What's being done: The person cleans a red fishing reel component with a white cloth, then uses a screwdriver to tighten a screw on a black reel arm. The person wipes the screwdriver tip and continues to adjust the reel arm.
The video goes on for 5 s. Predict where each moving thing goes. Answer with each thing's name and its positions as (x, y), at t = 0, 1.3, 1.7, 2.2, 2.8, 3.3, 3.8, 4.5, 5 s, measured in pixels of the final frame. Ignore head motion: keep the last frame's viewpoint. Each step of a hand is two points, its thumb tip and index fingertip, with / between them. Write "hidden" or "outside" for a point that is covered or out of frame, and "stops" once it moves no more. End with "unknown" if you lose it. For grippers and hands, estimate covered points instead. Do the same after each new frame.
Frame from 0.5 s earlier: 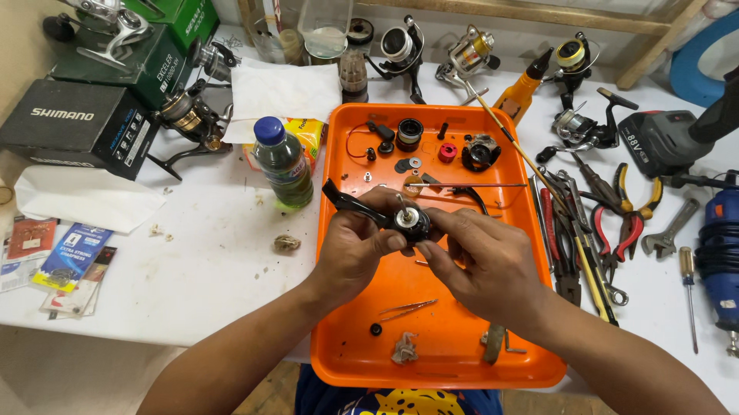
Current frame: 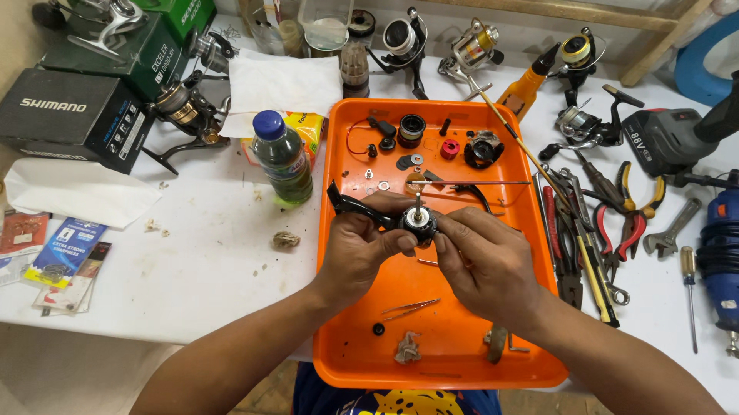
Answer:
black fishing reel body with metal shaft: (405, 221) (407, 217) (409, 217) (409, 222) (409, 242) (408, 248) (410, 256) (410, 250) (408, 245)
left hand: (417, 236)/(415, 202) (415, 226)/(418, 201) (416, 227)/(418, 201) (421, 234)/(410, 200) (420, 261)/(418, 217) (417, 270)/(420, 227) (417, 281)/(422, 237) (419, 277)/(420, 232) (425, 272)/(421, 229)
right hand: (438, 232)/(422, 214) (433, 228)/(429, 223) (439, 223)/(432, 222) (419, 243)/(429, 249) (427, 252)/(430, 233) (442, 253)/(429, 242) (429, 269)/(435, 245) (434, 259)/(434, 257) (422, 265)/(432, 263)

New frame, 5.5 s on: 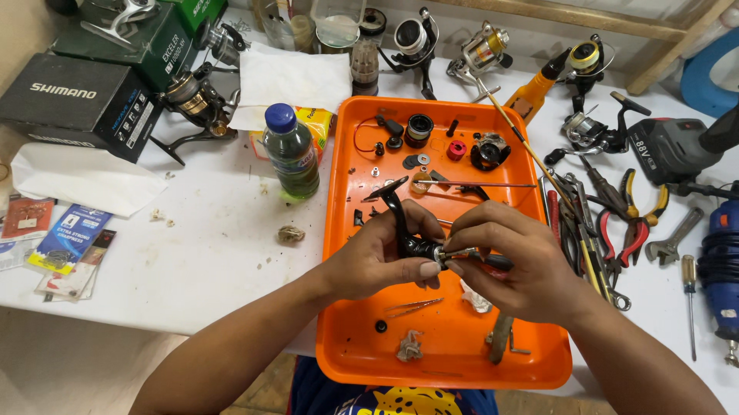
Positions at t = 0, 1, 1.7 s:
left hand: (433, 271)/(439, 235) (432, 264)/(435, 237) (443, 275)/(446, 255)
right hand: (450, 255)/(444, 245) (441, 256)/(440, 249) (442, 278)/(452, 281)

